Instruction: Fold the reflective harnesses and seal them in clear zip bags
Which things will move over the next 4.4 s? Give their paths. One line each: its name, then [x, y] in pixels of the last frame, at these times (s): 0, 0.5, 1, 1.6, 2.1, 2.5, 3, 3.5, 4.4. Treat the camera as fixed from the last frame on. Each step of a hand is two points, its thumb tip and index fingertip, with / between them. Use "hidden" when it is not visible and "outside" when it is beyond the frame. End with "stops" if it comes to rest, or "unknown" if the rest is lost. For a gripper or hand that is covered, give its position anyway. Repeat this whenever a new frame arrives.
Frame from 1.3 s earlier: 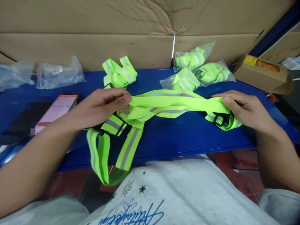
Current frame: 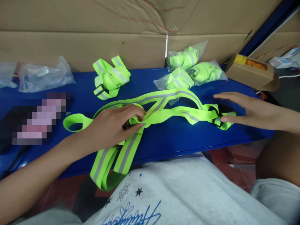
neon green reflective harness: [157, 112] [158, 117] [156, 119] [153, 122] [153, 122] [154, 120] [154, 114] [153, 117] [148, 120]
left hand: [142, 125]/[141, 121] [141, 140]/[126, 139] [130, 151]/[137, 161] [128, 153]/[136, 164] [128, 153]/[141, 164] [139, 151]/[142, 159] [141, 132]/[144, 141] [142, 135]/[145, 142] [125, 101]/[127, 114]
right hand: [219, 120]/[211, 98] [220, 104]/[218, 99] [211, 95]/[208, 92] [188, 102]/[196, 109] [188, 105]/[198, 103] [214, 71]/[211, 70] [210, 75]/[210, 77] [214, 69]/[201, 80] [213, 115]/[213, 110]

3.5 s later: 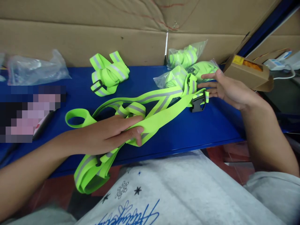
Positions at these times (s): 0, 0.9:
left hand: [141, 132]/[145, 139] [125, 96]/[126, 110]
right hand: [214, 68]/[201, 78] [212, 113]/[211, 108]

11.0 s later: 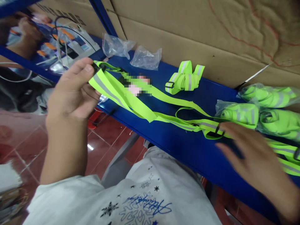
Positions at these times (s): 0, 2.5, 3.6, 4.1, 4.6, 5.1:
neon green reflective harness: [187, 124] [211, 139] [195, 132] [205, 134] [202, 134] [198, 132]
left hand: [93, 66]/[89, 62] [160, 127]/[162, 122] unknown
right hand: [220, 147]/[219, 130] [281, 163]/[291, 150] [214, 109]/[213, 110] [243, 149]/[240, 140] [224, 152]/[232, 137] [234, 151]/[237, 139]

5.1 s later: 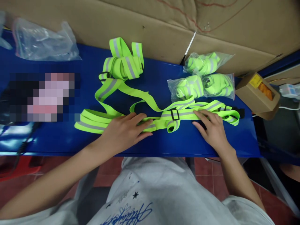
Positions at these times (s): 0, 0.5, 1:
neon green reflective harness: [162, 120] [158, 120] [154, 120]
left hand: [150, 131]/[151, 122] [147, 130]/[150, 124] [136, 131]/[141, 125]
right hand: [194, 123]/[194, 111] [195, 132]/[185, 126] [190, 121]/[183, 119]

